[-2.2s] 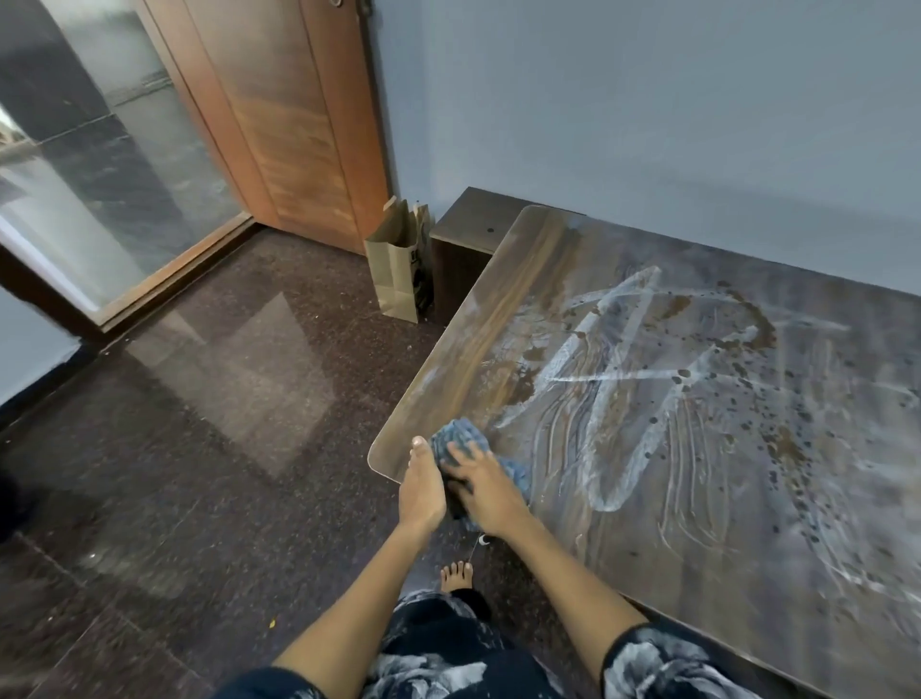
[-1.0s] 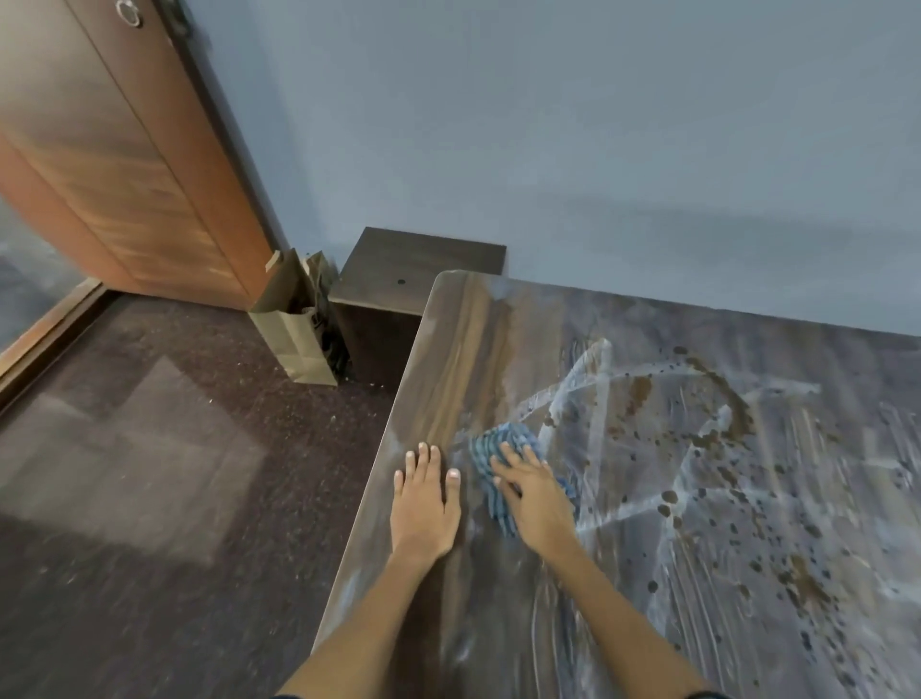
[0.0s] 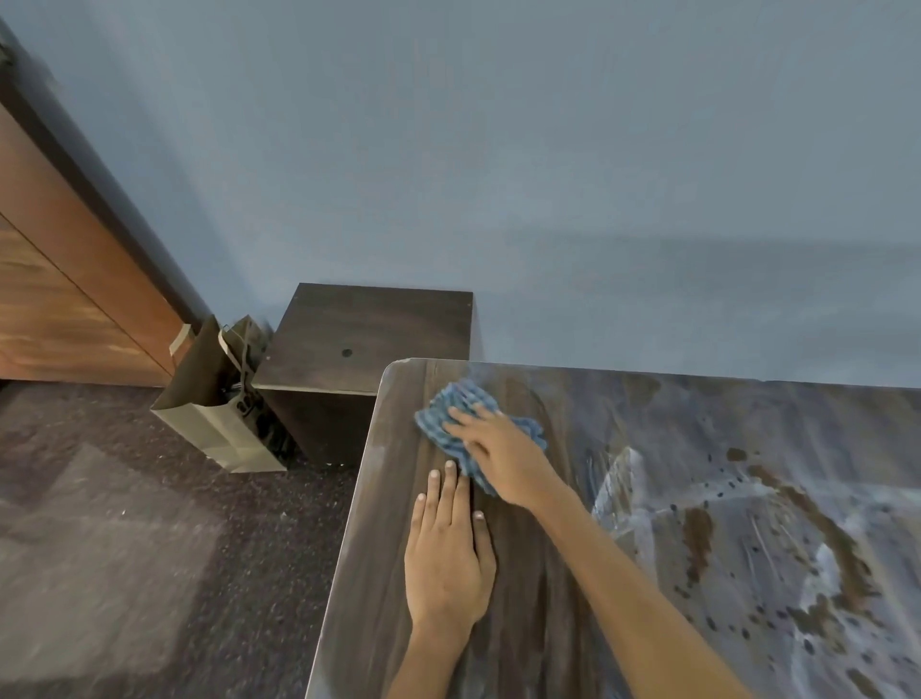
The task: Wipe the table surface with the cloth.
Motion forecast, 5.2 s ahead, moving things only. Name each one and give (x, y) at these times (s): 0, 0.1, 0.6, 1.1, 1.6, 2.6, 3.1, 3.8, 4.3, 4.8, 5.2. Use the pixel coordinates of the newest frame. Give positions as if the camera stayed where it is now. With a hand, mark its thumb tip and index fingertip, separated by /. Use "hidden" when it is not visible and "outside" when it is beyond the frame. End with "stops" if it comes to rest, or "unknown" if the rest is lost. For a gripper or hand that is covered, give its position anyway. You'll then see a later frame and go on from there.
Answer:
blue checked cloth: (469, 425) (515, 418) (488, 402) (514, 384) (547, 398) (520, 491) (508, 478) (521, 555) (501, 582) (536, 591) (569, 596)
left hand: (473, 506)/(457, 464) (474, 506)/(458, 464) (470, 506)/(457, 467) (472, 510)/(459, 471) (471, 510)/(460, 475) (456, 528)/(451, 478) (457, 533)/(449, 482) (453, 589)/(445, 528) (436, 674)/(438, 596) outside/(436, 660) outside
right hand: (467, 432)/(443, 413) (513, 423)/(497, 397) (492, 433)/(470, 380) (471, 395)/(494, 354) (525, 408)/(524, 377) (510, 527)/(488, 483) (497, 506)/(480, 463) (506, 596)/(485, 541) (488, 633)/(467, 572) (516, 622)/(499, 561) (545, 620)/(533, 558)

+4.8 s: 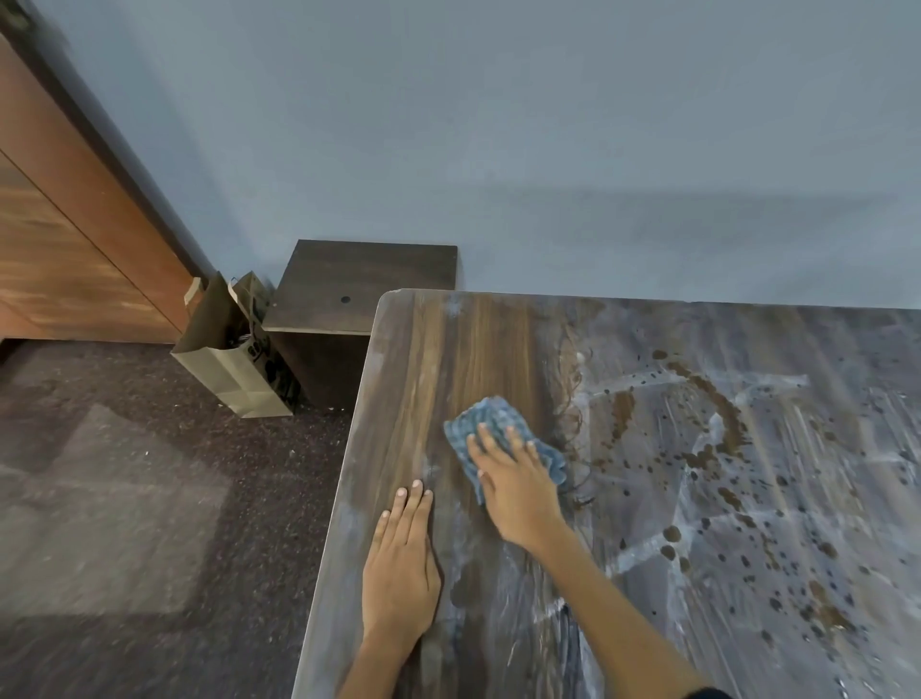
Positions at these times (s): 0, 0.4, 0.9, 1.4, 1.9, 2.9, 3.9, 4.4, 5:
blue checked cloth: (498, 442) (522, 446) (518, 474) (492, 520) (465, 560) (468, 457) (519, 557) (472, 618) (486, 681)
left hand: (417, 538)/(425, 487) (410, 552)/(409, 514) (396, 557)/(385, 520) (395, 564)/(381, 521) (391, 570)/(374, 521) (395, 564)/(375, 521) (375, 624)/(371, 563) (376, 644)/(368, 584) (360, 698)/(359, 630)
right hand: (483, 462)/(472, 425) (505, 461)/(497, 424) (507, 498)/(495, 455) (485, 549)/(468, 506) (461, 600)/(433, 548) (445, 478)/(437, 443) (513, 583)/(493, 539) (461, 652)/(444, 597) outside/(451, 661)

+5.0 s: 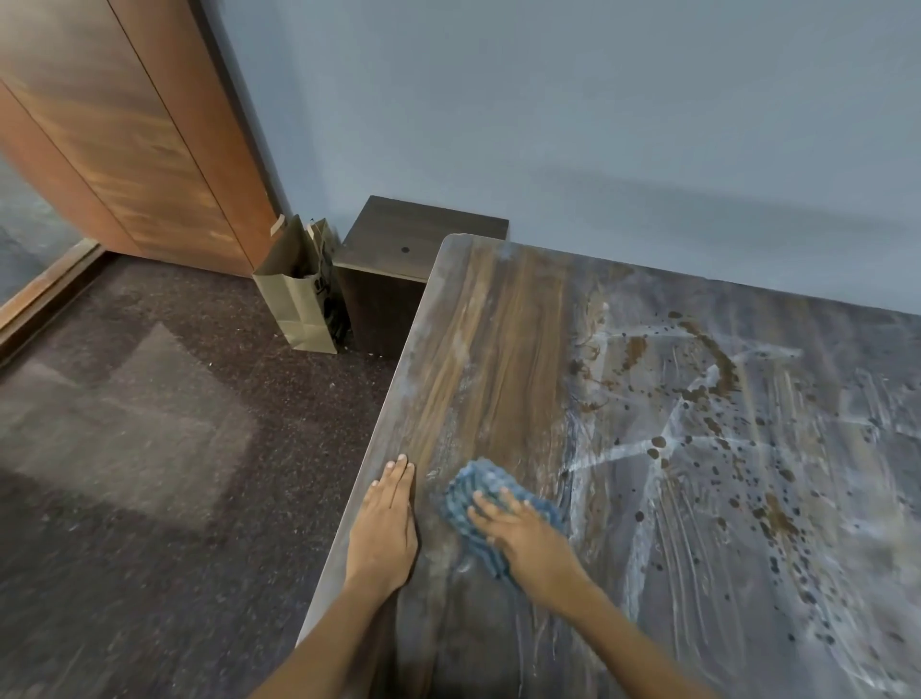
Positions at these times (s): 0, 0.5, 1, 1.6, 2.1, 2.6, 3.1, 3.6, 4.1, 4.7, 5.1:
blue checked cloth: (495, 509) (474, 502) (480, 383) (489, 437) (516, 445) (505, 468) (505, 527) (494, 543) (494, 603) (510, 640) (446, 634)
left hand: (401, 501)/(406, 457) (405, 485)/(406, 442) (405, 479)/(415, 435) (418, 474)/(427, 443) (407, 499)/(417, 461) (398, 511)/(395, 469) (392, 517)/(394, 470) (404, 578)/(395, 527) (400, 634)/(396, 577) (395, 674)/(392, 603) (384, 630)/(370, 594)
right hand: (495, 530)/(471, 491) (469, 527)/(448, 484) (473, 390)/(460, 370) (482, 449)/(464, 427) (501, 456)/(489, 430) (496, 489)/(478, 448) (515, 552)/(481, 513) (500, 578)/(467, 530) (487, 628)/(465, 591) (505, 671)/(485, 621) (422, 693)/(397, 643)

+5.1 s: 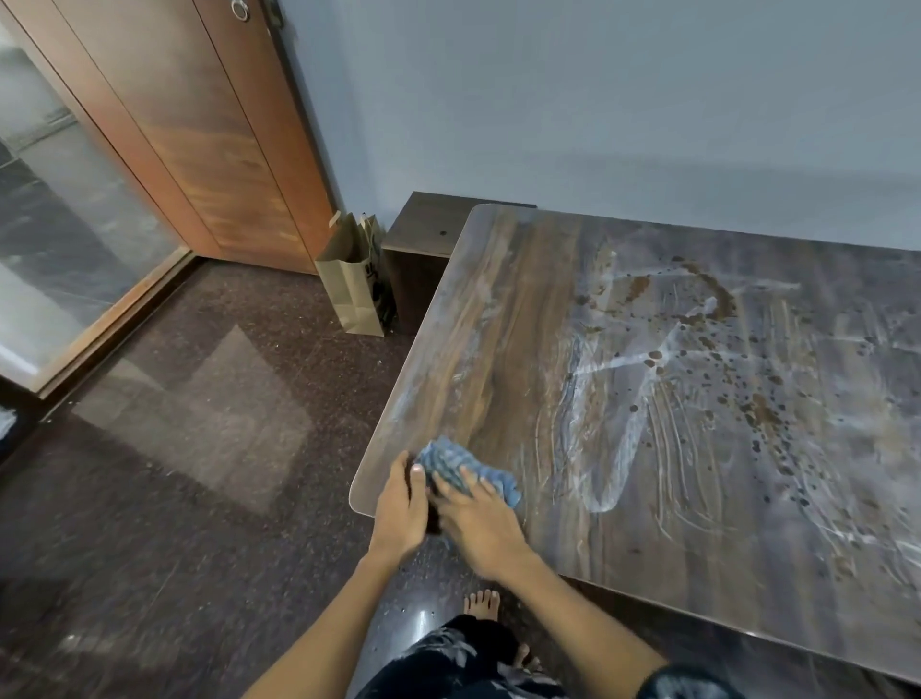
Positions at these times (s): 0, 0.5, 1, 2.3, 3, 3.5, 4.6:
blue checked cloth: (465, 474) (496, 448) (584, 408) (600, 243) (621, 239) (591, 241) (572, 225)
left hand: (417, 466)/(407, 451) (436, 428)/(434, 416) (504, 400)/(498, 387) (568, 280)/(556, 261) (566, 291)/(552, 281) (566, 292)/(554, 284) (564, 285)/(553, 276)
right hand: (445, 510)/(427, 480) (479, 478)/(462, 447) (568, 414)/(562, 394) (588, 245)/(585, 235) (605, 237)/(610, 223) (570, 248)/(578, 233) (554, 222)/(559, 206)

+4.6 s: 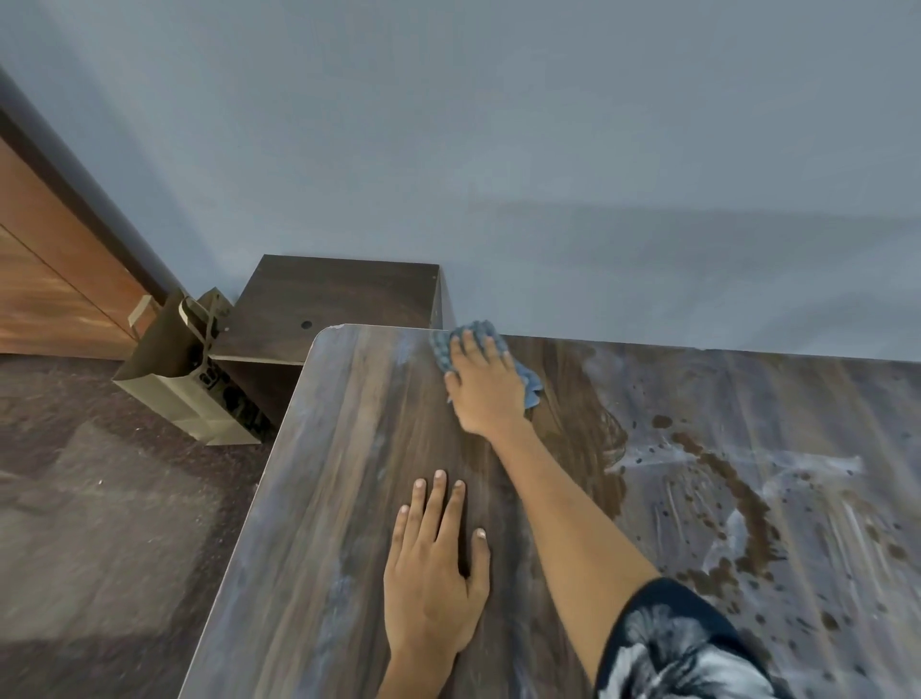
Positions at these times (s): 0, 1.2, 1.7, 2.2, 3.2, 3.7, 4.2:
blue checked cloth: (482, 363) (563, 433) (569, 515) (532, 585) (549, 531) (571, 544) (583, 656)
left hand: (477, 528)/(458, 486) (468, 523)/(444, 472) (520, 566)/(451, 470) (511, 555)/(453, 474) (500, 545)/(450, 472) (497, 540)/(449, 474) (495, 540)/(447, 475)
right hand: (452, 364)/(458, 329) (531, 429)/(532, 396) (537, 514)/(526, 482) (496, 604)/(468, 572) (514, 523)/(511, 477) (546, 531)/(533, 495) (568, 656)/(545, 678)

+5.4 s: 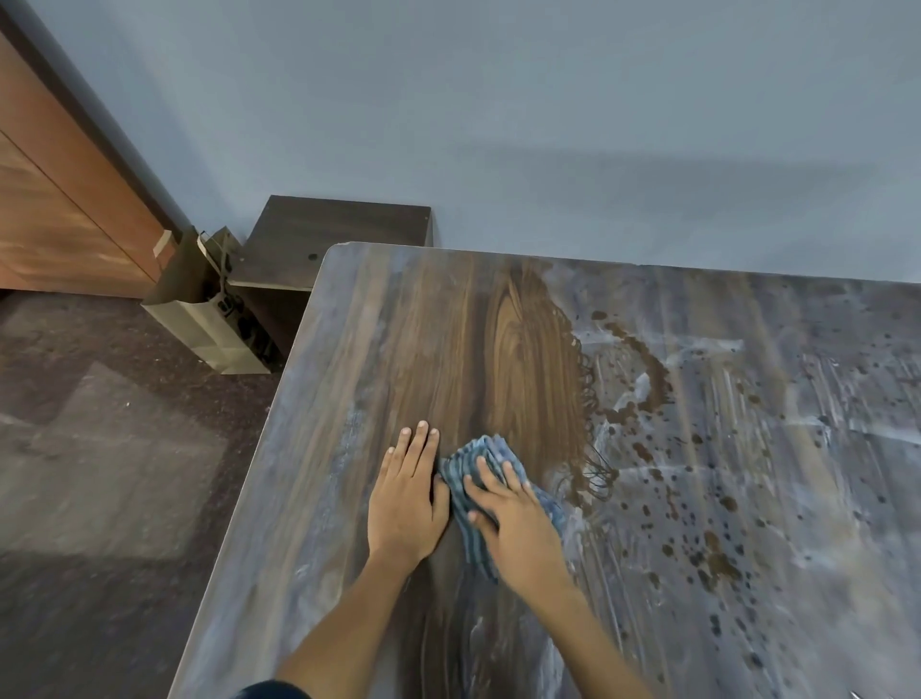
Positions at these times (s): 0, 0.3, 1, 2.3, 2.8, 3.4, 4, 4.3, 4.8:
blue checked cloth: (494, 497) (522, 446) (480, 475) (473, 620) (482, 606) (480, 630) (470, 680) outside outside
left hand: (437, 471)/(430, 426) (437, 472)/(429, 431) (417, 516)/(418, 472) (404, 603)/(399, 544) (404, 608)/(398, 552) (392, 652)/(387, 590) (378, 697)/(374, 630) outside/(373, 637) outside/(367, 665)
right hand: (472, 500)/(462, 461) (504, 443)/(500, 409) (459, 483)/(449, 446) (459, 634)/(440, 586) (465, 617)/(448, 565) (462, 634)/(447, 581) (456, 690)/(438, 628) outside/(505, 688) outside

